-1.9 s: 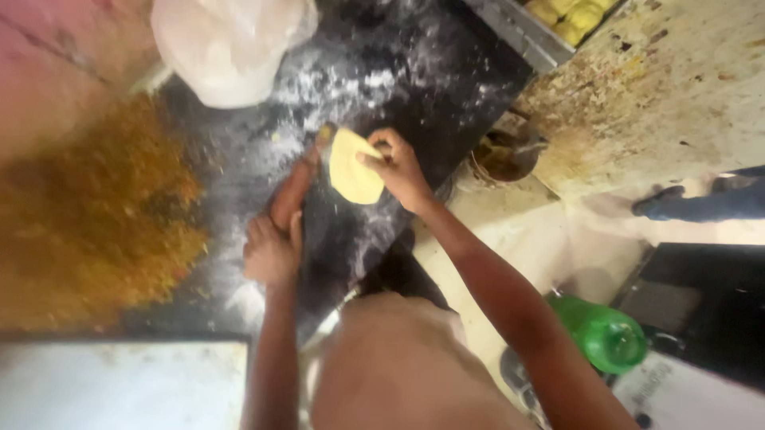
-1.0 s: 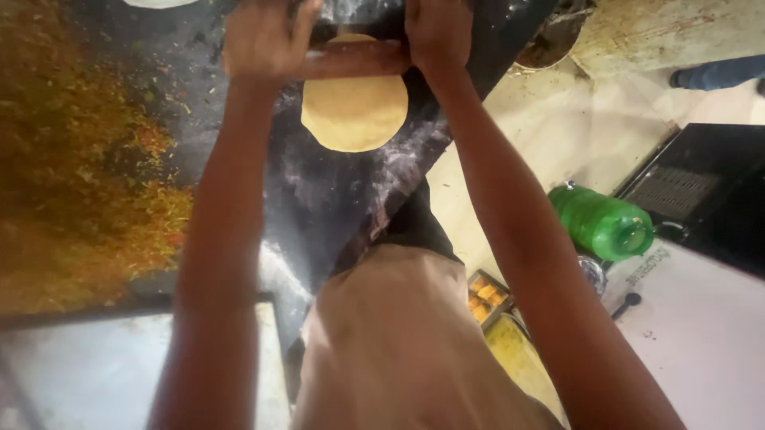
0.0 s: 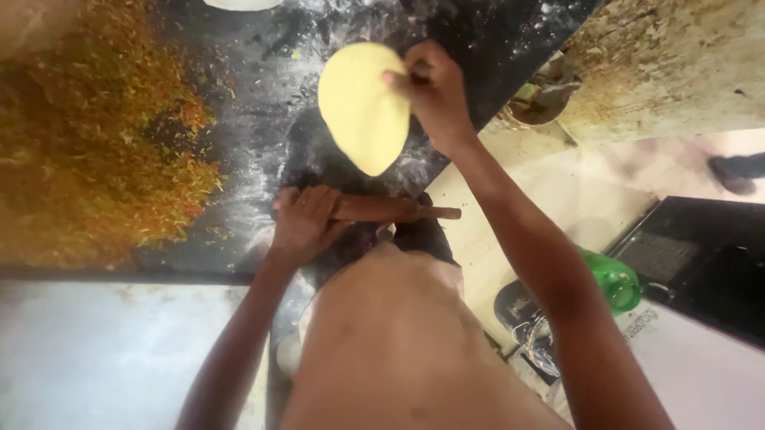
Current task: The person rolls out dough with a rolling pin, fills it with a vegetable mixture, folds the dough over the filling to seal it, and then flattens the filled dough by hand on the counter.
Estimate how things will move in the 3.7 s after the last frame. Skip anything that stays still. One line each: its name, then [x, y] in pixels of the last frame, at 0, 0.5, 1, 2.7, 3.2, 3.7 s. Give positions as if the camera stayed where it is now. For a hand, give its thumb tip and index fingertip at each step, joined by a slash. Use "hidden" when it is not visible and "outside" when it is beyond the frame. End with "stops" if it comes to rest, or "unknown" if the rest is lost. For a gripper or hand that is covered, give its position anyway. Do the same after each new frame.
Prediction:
yellow dough round: [363, 106] [378, 96] [371, 105] [367, 68] [364, 71] [362, 74]
wooden rolling pin: [368, 209] [374, 107] [357, 140] [371, 184] [368, 158] [366, 132]
left hand: [347, 221]/[336, 192] [361, 94]/[336, 70] [348, 135]/[313, 87] [356, 200]/[329, 166] unknown
right hand: [390, 83]/[406, 77] [433, 52]/[433, 51] [434, 94]/[435, 81] [411, 29]/[426, 34] unknown

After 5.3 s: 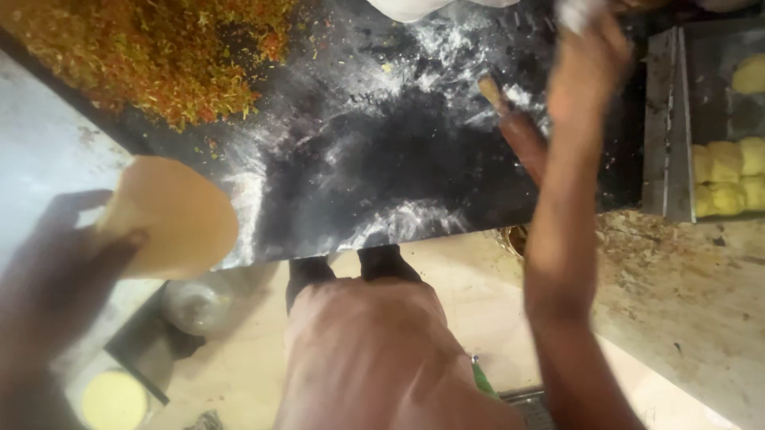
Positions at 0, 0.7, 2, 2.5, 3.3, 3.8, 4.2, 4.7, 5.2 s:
yellow dough round: [170, 219] [331, 94] [335, 127] stops
handful of vegetable filling: hidden hidden hidden hidden [153, 20] [169, 42] [302, 125] [319, 128] [330, 127]
left hand: [143, 233]/[115, 198] [262, 142]/[278, 113] [64, 73]/[34, 77] [53, 72]/[44, 47] outside [25, 157]/[47, 122] [211, 134]/[235, 102] [263, 119]/[290, 87] [142, 55]/[163, 16]
right hand: [541, 24]/[561, 6] [353, 134]/[349, 126] unknown

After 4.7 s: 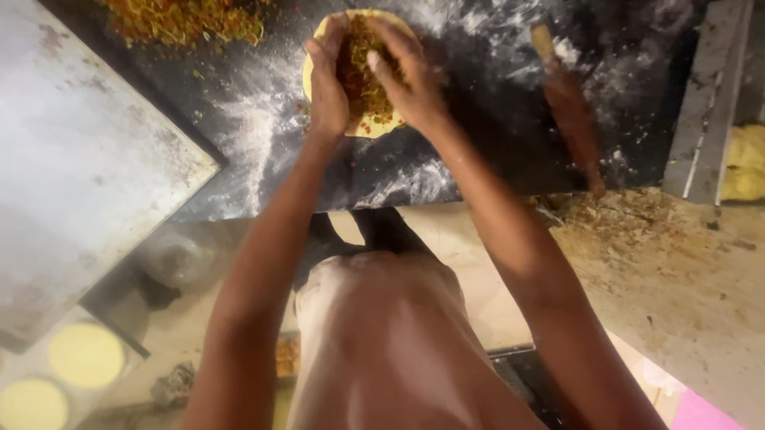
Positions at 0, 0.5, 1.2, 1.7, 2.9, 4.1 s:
yellow dough round: [362, 74] [362, 74] [382, 67] [367, 70] [341, 93] [339, 84]
handful of vegetable filling: [363, 72] [377, 72] [377, 72] [368, 75] [333, 103] [328, 97]
left hand: [316, 50]/[337, 17] outside [310, 85]/[318, 84] [324, 75]/[326, 69] [325, 78]/[325, 67] [320, 57]/[314, 45]
right hand: [363, 68]/[364, 23] outside [436, 59]/[446, 59] [410, 49]/[412, 38] [337, 91]/[336, 64] [332, 29]/[328, 29]

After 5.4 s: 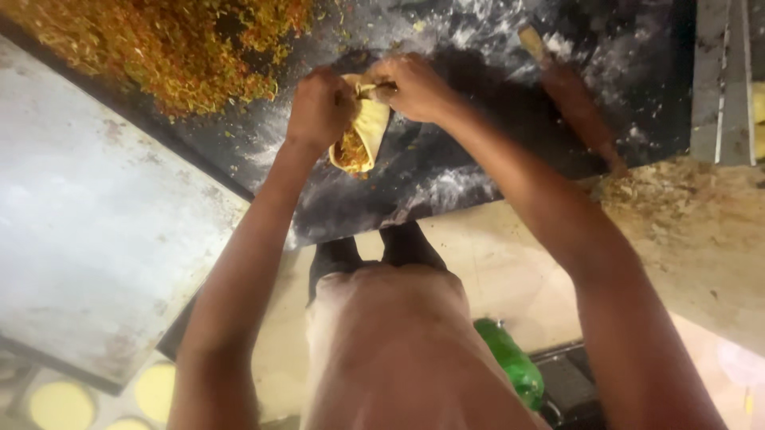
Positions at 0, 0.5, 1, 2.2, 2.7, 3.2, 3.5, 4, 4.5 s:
yellow dough round: [361, 119] [360, 132] [357, 119] [355, 131] [351, 126] [344, 117] [355, 122] [355, 130] [353, 130]
handful of vegetable filling: [351, 146] [358, 151] [360, 142] [370, 120] [369, 116] [365, 104] [368, 112] [370, 131] hidden
left hand: [345, 92]/[345, 93] [349, 89]/[344, 90] [345, 97]/[350, 67] [351, 148]/[335, 113] [344, 138]/[327, 102] [337, 138]/[325, 100] [346, 140]/[336, 98] [348, 138]/[353, 106] [350, 142]/[366, 109]
right hand: [376, 94]/[367, 80] [384, 109]/[366, 104] [353, 102]/[359, 90] [374, 120]/[372, 102] [357, 85]/[354, 71] [357, 143]/[354, 121] [374, 88]/[363, 67] [387, 130]/[367, 123] [378, 136]/[366, 124]

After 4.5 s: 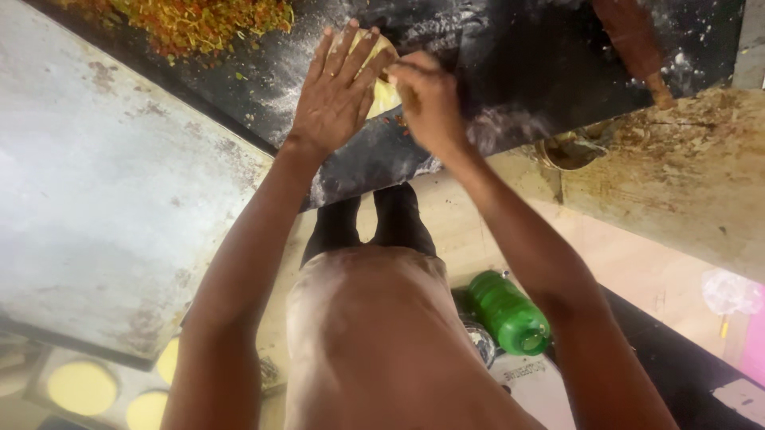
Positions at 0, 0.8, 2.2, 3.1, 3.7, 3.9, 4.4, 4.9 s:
yellow dough round: [372, 74] [368, 73] [369, 66] [291, 49] [107, 121] [152, 128] [224, 139] [210, 216]
left hand: [369, 88]/[387, 48] [374, 83]/[382, 60] [352, 73]/[321, 15] [248, 51]/[281, 23] [53, 125]/[84, 79] [115, 126]/[145, 94] [172, 155]/[202, 116] [165, 229]/[179, 193]
right hand: [399, 81]/[387, 67] [399, 85]/[399, 61] [377, 62]/[373, 52] [413, 34]/outside outside outside outside outside

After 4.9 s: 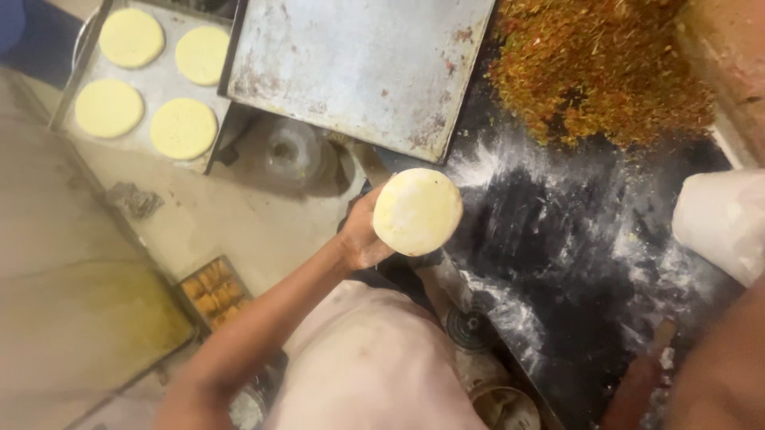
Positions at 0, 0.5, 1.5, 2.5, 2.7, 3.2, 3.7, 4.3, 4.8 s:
yellow dough round: [417, 211] [460, 212] [605, 295] [574, 266] [577, 261] [577, 251] [587, 234] [622, 241] [598, 236]
left hand: [397, 183]/[427, 184] [442, 182]/[475, 191] [527, 236]/[537, 235] [523, 255]/[530, 241] [533, 201]/[552, 199] [544, 190]/[565, 200] [530, 176]/[556, 181] [595, 154]/[604, 179] [530, 200]/[548, 198]
right hand: [681, 233]/[694, 217] [647, 307]/[661, 289] [652, 280]/[723, 278] [607, 251]/[625, 233] [610, 277]/[653, 265] [594, 259]/[631, 249] [582, 196]/[628, 177] [676, 204]/[758, 206] [629, 223]/[662, 219]

